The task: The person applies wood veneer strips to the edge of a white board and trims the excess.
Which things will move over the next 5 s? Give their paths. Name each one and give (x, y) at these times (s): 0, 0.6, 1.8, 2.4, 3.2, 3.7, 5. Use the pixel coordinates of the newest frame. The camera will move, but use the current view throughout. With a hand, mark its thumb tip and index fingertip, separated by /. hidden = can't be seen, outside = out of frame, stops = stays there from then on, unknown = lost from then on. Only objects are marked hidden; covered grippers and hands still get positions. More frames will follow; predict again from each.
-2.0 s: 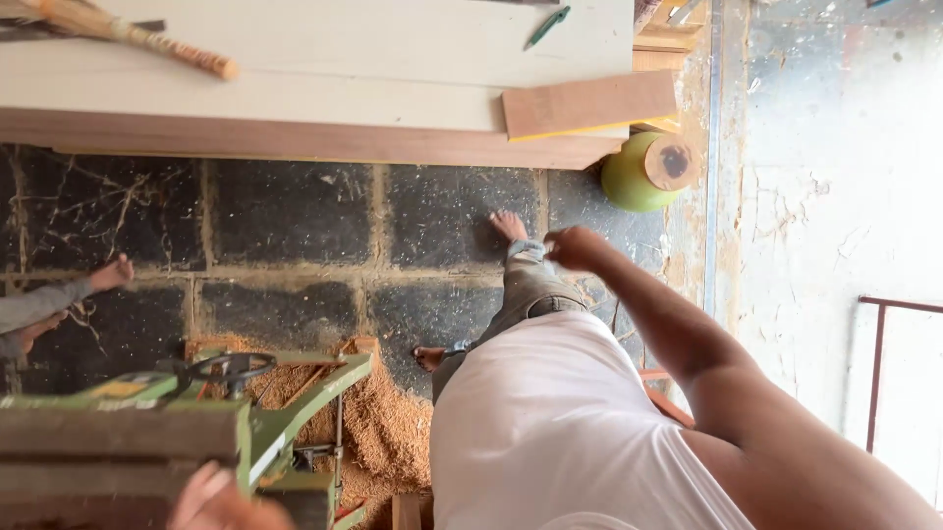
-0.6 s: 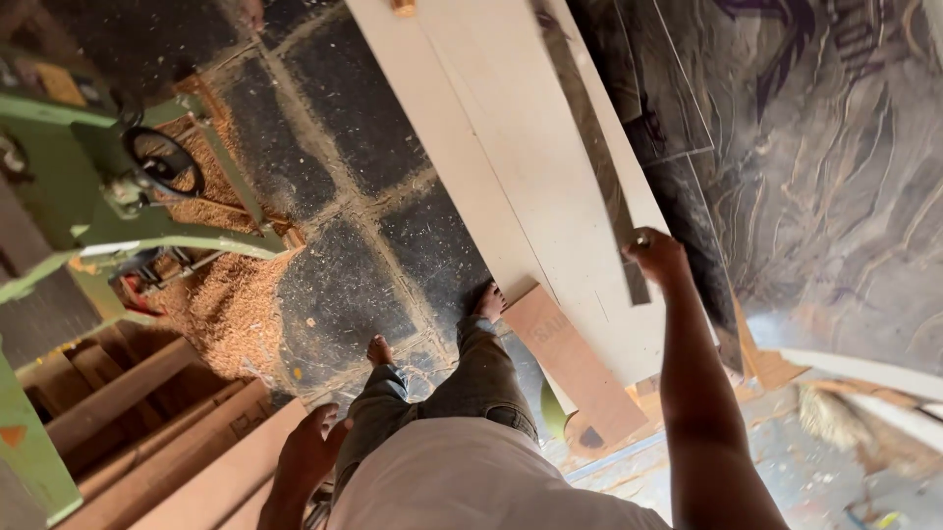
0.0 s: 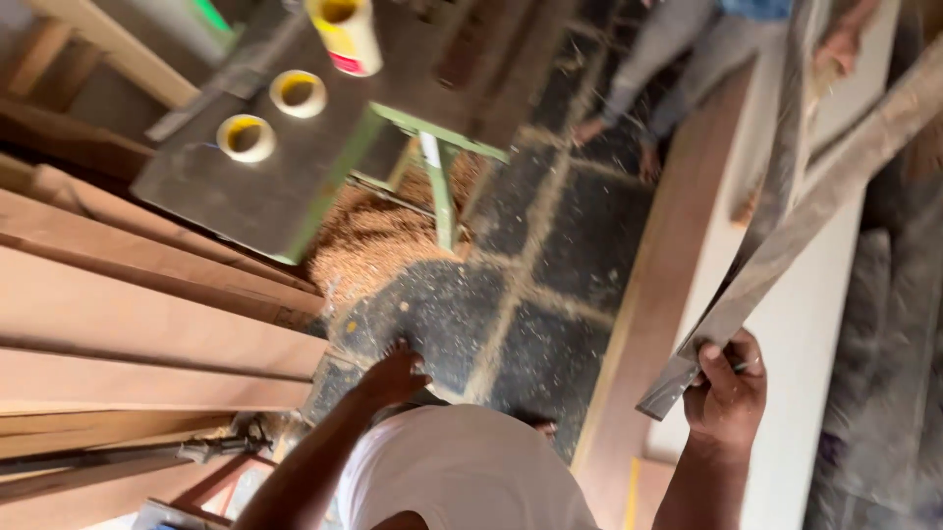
first bunch of dark marbled laminate strips: (796, 221) outside hidden hidden (316, 35) stops
green pen: hidden (268, 33) hidden hidden (279, 172) (279, 172) hidden
short brown plywood plank: (653, 498) (653, 498) (653, 498) outside (563, 430) (506, 333) (483, 9)
left hand: (427, 382)/(419, 368) (255, 335)/(251, 324) (359, 340)/(373, 326) (383, 386)/(383, 370) (309, 381)/(328, 362) (236, 327)/(248, 322) (591, 166)/(598, 162)
right hand: (709, 348)/(717, 330) outside (465, 489)/(477, 491) outside outside (469, 489)/(475, 479) (691, 229)/(695, 236)

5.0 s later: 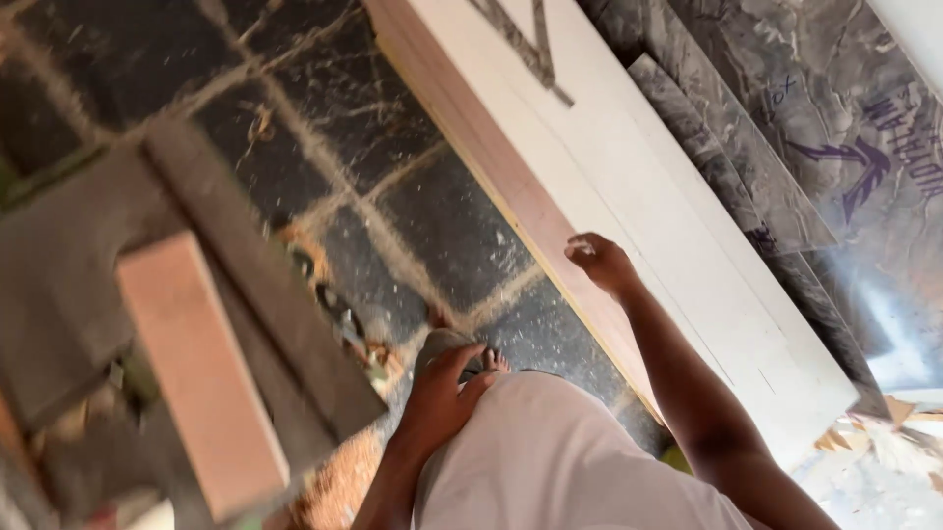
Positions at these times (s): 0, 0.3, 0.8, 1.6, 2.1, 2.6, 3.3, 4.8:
second bunch of dark marbled laminate strips: (523, 37) (523, 37) (487, 27) (480, 11) outside (377, 71) outside hidden
left hand: (490, 377)/(478, 346) (428, 200)/(417, 182) (371, 81)/(360, 86) outside outside outside/(283, 22) outside outside
right hand: (569, 255)/(572, 247) (543, 131)/(563, 128) (518, 54)/(555, 39) (526, 33)/(543, 33) outside outside/(141, 17) outside (251, 10)/(279, 48)

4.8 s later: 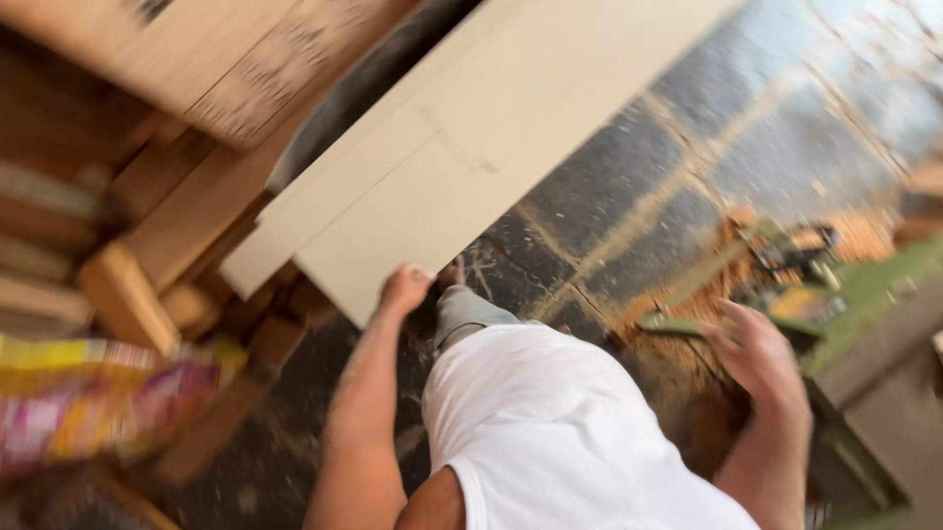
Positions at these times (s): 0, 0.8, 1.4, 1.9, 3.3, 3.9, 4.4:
bundle of long white laminate strips: (508, 88) (508, 88) outside outside outside outside outside
short narrow white laminate strip: hidden hidden (586, 67) (609, 75) (668, 83) (659, 53) (657, 25)
left hand: (429, 273)/(416, 268) (495, 66)/(472, 35) (523, 65)/(498, 56) (568, 52)/(558, 52) (530, 19)/(526, 18) (588, 58)/(580, 42) (605, 35)/outside
right hand: (706, 328)/(722, 301) (584, 123)/(593, 113) (581, 64)/(595, 83) (602, 60)/(629, 80) (664, 76)/(672, 85) (638, 59)/(637, 73) (629, 37)/(621, 53)

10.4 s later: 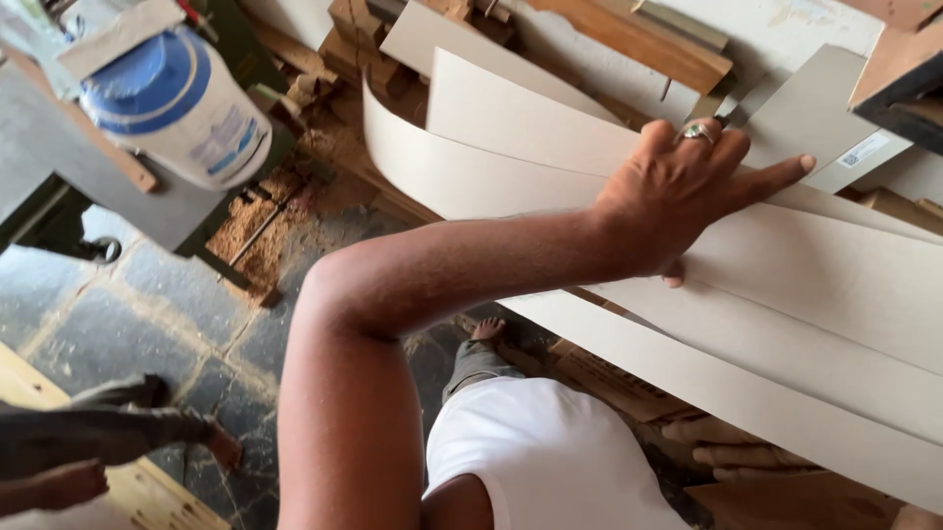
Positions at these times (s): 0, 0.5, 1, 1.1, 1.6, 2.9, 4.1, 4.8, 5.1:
bundle of long white laminate strips: (766, 280) (706, 205) (717, 232) (727, 221) (833, 234) (718, 216) (715, 208) (695, 201) (707, 208)
short narrow white laminate strip: (722, 390) (729, 341) (693, 318) (723, 325) (819, 289) (713, 287) (718, 317) (746, 354) (769, 393)
left hand: (663, 279)/(802, 166) (668, 200)/(794, 84) (646, 236)/(741, 176) (653, 234)/(748, 184) (673, 187)/(728, 132) (650, 199)/(682, 159) (621, 186)/(661, 152) (613, 205)/(635, 163) (663, 206)/(668, 183)
right hand: outside/(877, 499) (885, 349)/(872, 319) (863, 414)/(864, 403) (843, 387)/(831, 385) (856, 303)/(836, 315) (791, 301)/(793, 310) (768, 324)/(766, 326) (787, 371)/(791, 376) (834, 409)/(846, 405)

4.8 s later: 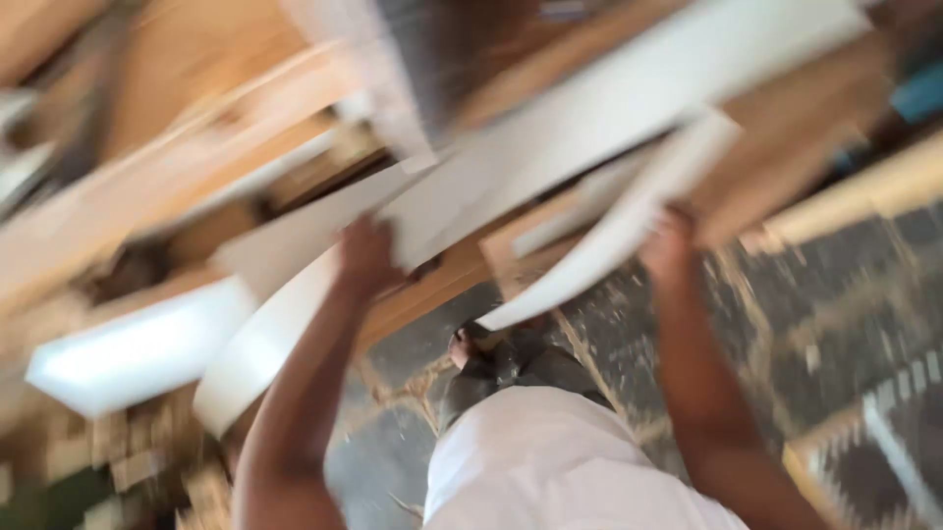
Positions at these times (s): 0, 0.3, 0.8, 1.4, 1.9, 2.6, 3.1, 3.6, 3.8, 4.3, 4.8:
bundle of long white laminate strips: (464, 199) (495, 190) (449, 147) (485, 126) (491, 175) (455, 215) (428, 244) (380, 231) (441, 208) (454, 205) (454, 205)
short narrow white laminate strip: (626, 228) (668, 249) (651, 227) (631, 200) (619, 268) (517, 293) (515, 294) (509, 295) (512, 318) (574, 279) (648, 246)
left hand: (414, 280)/(388, 224) (448, 234)/(429, 209) (452, 209)/(440, 168) (510, 165)/(488, 138) (466, 221)/(446, 179) (424, 305)/(379, 211) (327, 393)/(306, 312) (289, 302)/(285, 238) (307, 283)/(306, 227) (415, 321)/(395, 252) (426, 324)/(416, 293)
right hand: (663, 213)/(669, 212) (717, 222)/(722, 209) (703, 197)/(704, 184) (662, 179)/(658, 168) (654, 173)/(650, 182) (561, 178)/(537, 178) (556, 171)/(535, 185) (536, 174)/(523, 183) (582, 191)/(566, 204) (660, 223)/(643, 217) (804, 189)/(791, 185)

